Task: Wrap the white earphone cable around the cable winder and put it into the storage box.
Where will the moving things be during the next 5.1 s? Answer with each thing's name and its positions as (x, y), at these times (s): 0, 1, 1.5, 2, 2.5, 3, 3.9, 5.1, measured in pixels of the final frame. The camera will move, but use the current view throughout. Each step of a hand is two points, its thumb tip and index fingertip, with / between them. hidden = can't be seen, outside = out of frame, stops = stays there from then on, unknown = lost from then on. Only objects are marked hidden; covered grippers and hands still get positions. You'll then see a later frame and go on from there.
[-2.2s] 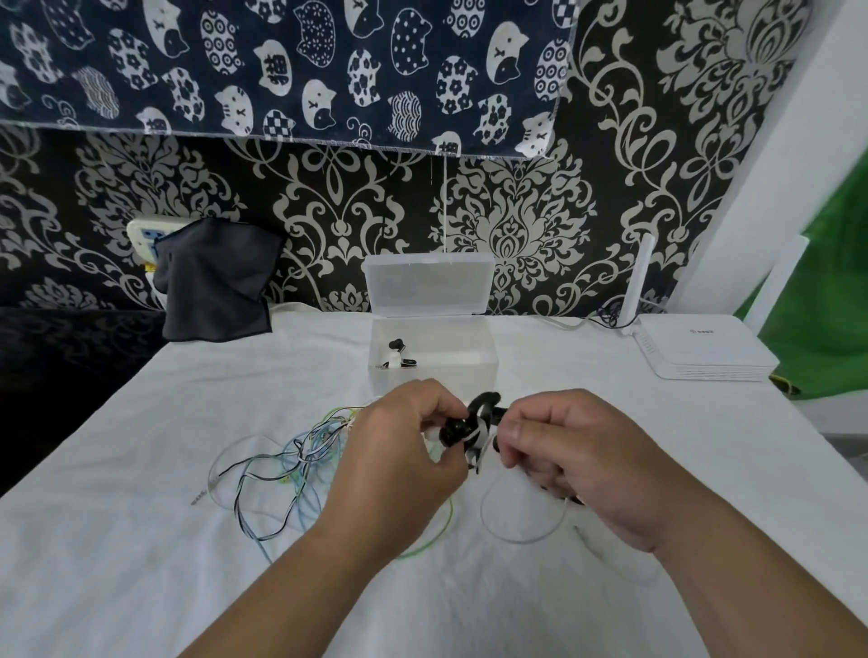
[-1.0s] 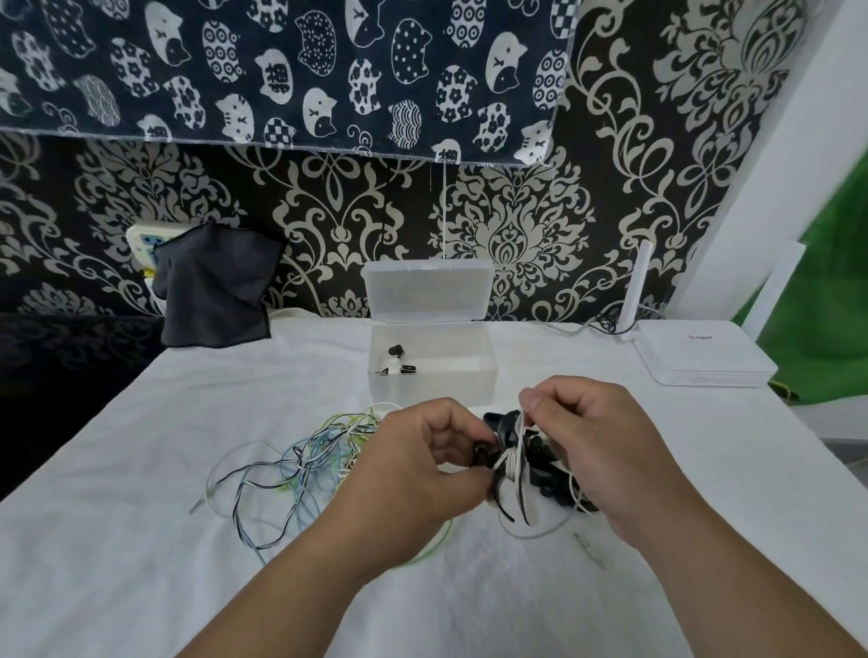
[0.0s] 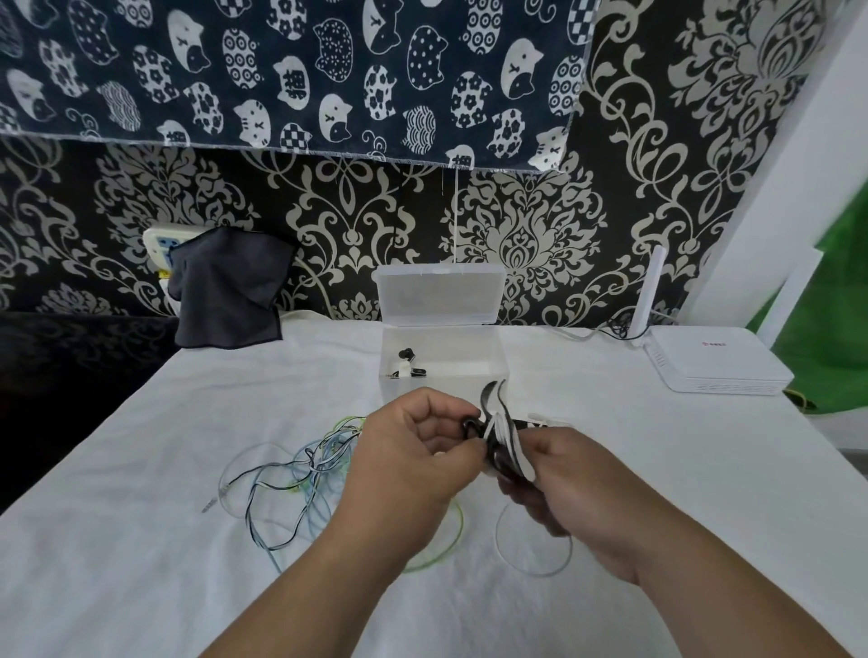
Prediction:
black cable winder: (500, 434) (506, 468) (484, 424) (469, 430) (502, 469) (500, 442) (476, 434) (493, 466)
white earphone cable: (505, 437) (515, 460) (488, 430) (474, 435) (511, 461) (504, 442) (482, 438) (502, 459)
left hand: (489, 448)/(479, 421) (492, 473)/(504, 459) (479, 442)/(466, 410) (461, 439)/(465, 423) (485, 473)/(497, 457) (487, 458)/(486, 428) (459, 448)/(475, 428) (475, 472)/(489, 452)
right hand: (494, 453)/(498, 489) (555, 391)/(551, 424) (495, 464)/(496, 512) (485, 453)/(493, 505) (527, 397)/(525, 424) (507, 419)/(516, 462) (509, 425)/(515, 452) (581, 366)/(543, 353)

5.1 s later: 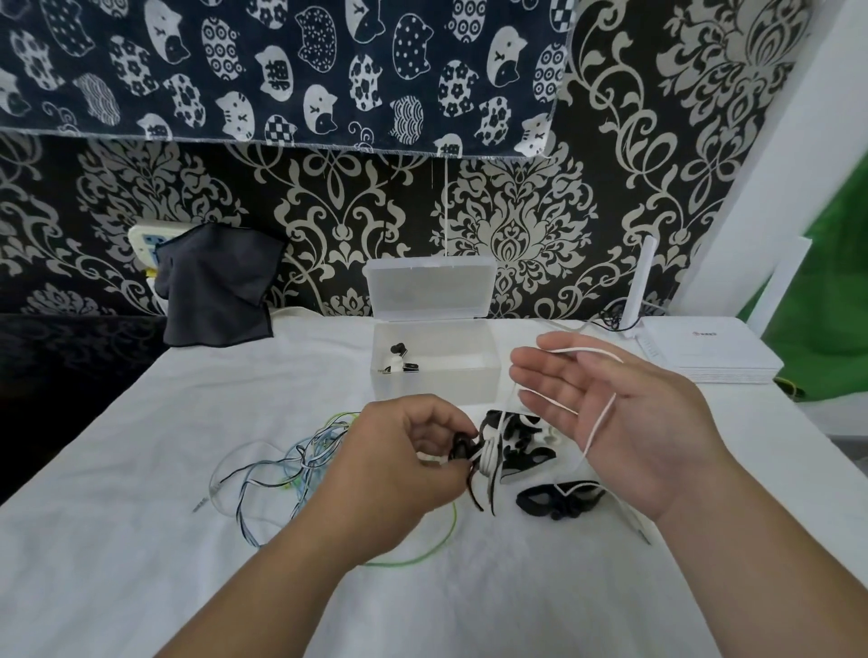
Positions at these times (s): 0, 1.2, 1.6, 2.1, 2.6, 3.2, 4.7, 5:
black cable winder: (484, 459) (421, 395) (449, 417) (494, 462) (466, 415) (465, 432) (443, 415) (466, 443)
white earphone cable: (492, 452) (428, 403) (454, 426) (502, 455) (470, 421) (472, 439) (449, 422) (470, 443)
left hand: (466, 465)/(479, 445) (415, 408)/(400, 385) (433, 434)/(447, 410) (484, 467)/(491, 446) (461, 430)/(450, 403) (456, 454)/(466, 436) (432, 427)/(432, 401) (446, 453)/(460, 436)
right hand: (571, 357)/(533, 344) (476, 466)/(474, 485) (473, 440)/(478, 479) (532, 382)/(530, 421) (470, 460)/(463, 515) (481, 434)/(479, 478) (473, 453)/(483, 510) (507, 409)/(502, 448)

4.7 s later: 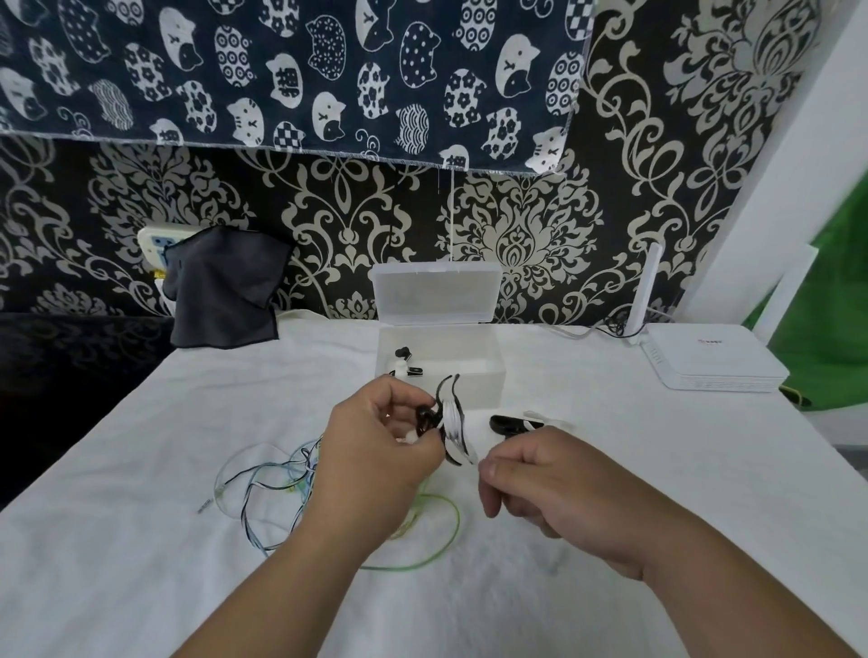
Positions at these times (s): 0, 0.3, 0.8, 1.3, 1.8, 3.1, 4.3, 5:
black cable winder: (448, 421) (471, 448) (490, 436) (456, 433) (489, 470) (486, 427) (480, 436) (492, 459)
white earphone cable: (454, 427) (475, 448) (493, 439) (459, 437) (493, 465) (492, 423) (493, 423) (489, 445)
left hand: (437, 432)/(437, 406) (451, 458)/(465, 442) (475, 449)/(476, 422) (441, 449)/(453, 427) (470, 473)/(487, 457) (493, 430)/(483, 406) (493, 452)/(495, 428) (488, 434)/(479, 421)
right hand: (477, 459)/(487, 516) (512, 416)/(507, 455) (513, 419)/(520, 473) (477, 457)/(471, 497) (520, 397)/(526, 432) (497, 407)/(503, 429) (487, 435)/(508, 453) (480, 457)/(471, 416)

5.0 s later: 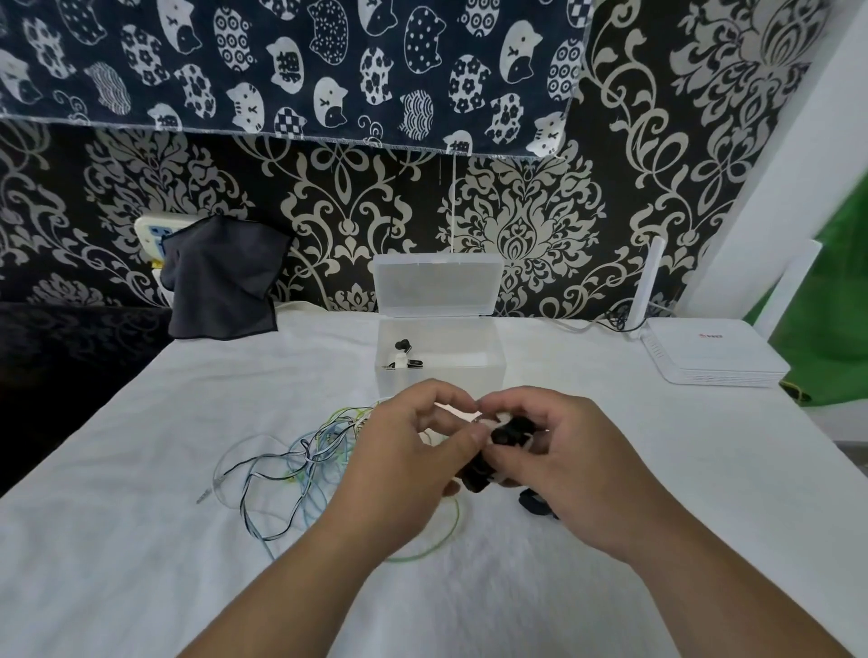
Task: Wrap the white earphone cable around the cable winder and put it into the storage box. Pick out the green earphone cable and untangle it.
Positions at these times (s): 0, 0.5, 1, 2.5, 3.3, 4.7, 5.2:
black cable winder: (494, 450) (495, 443) (487, 442) (490, 438) hidden (423, 357) (423, 357)
white earphone cable: (491, 437) (491, 430) (487, 438) (477, 434) (427, 359) (413, 355) (413, 355)
tangled bunch of colored earphone cables: (315, 469) (315, 469) (315, 469) (315, 469) (315, 469) (373, 492) (351, 472)
white earphone cable: hidden hidden hidden hidden hidden (409, 421) (431, 402)
left hand: (489, 425)/(481, 412) (479, 440)/(483, 435) (474, 435)/(473, 444) (449, 417)/(459, 404) (400, 396)/(412, 368) (423, 461)/(431, 399) (315, 328)/(290, 389)
right hand: (481, 449)/(472, 408) (498, 460)/(477, 401) (492, 456)/(479, 382) (490, 449)/(484, 396) (437, 359)/(445, 363) (429, 436)/(402, 404) (475, 432)/(497, 458)

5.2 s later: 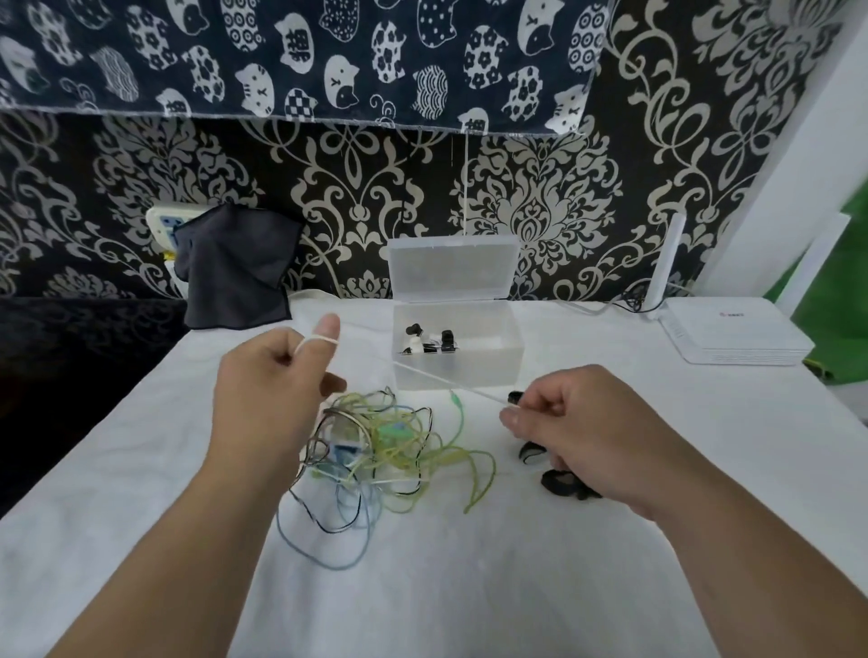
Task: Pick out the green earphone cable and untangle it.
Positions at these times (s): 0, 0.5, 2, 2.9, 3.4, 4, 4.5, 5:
tangled bunch of colored earphone cables: (380, 454) (385, 460) (449, 466) (421, 456) (426, 470) (417, 456) (419, 450) (413, 456)
white earphone cable: (454, 385) (523, 267) (479, 414) (556, 362) (553, 342) (711, 327) (594, 463) (551, 505)
left hand: (336, 313)/(313, 375) (409, 374)/(393, 324) (465, 421)/(470, 432) (419, 364)/(356, 409) (441, 398)/(450, 384) (418, 407)/(402, 411) (420, 393)/(412, 401) (445, 403)/(422, 423)
right hand: (499, 414)/(522, 440) (539, 341)/(514, 421) (482, 420)/(473, 412) (558, 341)/(575, 376) (561, 323)/(580, 372) (724, 271)/(754, 309) (577, 426)/(530, 373) (479, 377)/(479, 409)

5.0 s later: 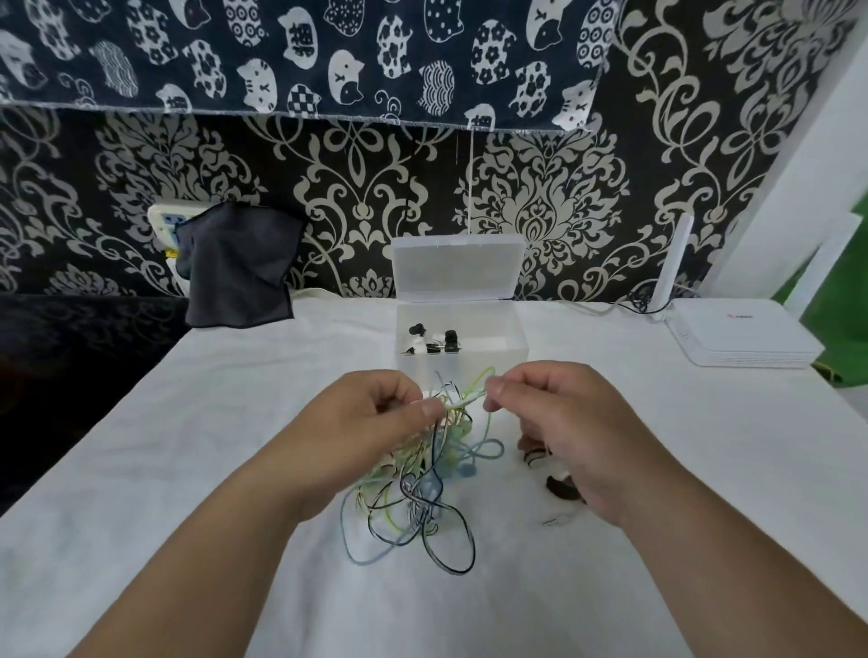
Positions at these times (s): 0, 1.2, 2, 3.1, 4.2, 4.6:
tangled bunch of colored earphone cables: (418, 461) (443, 457) (420, 432) (433, 436) (437, 462) (442, 464)
white earphone cable: (559, 513) (541, 399) (614, 371) (591, 383) (593, 486) hidden
left hand: (450, 407)/(426, 426) (461, 399)/(433, 432) (379, 409)/(401, 355) (335, 373)/(336, 368) (448, 436)/(397, 420) (424, 434)/(405, 428)
right hand: (485, 380)/(485, 412) (515, 351)/(498, 376) (606, 305)/(612, 336) (572, 317)/(558, 340) (522, 425)/(518, 397) (442, 453)/(453, 459)

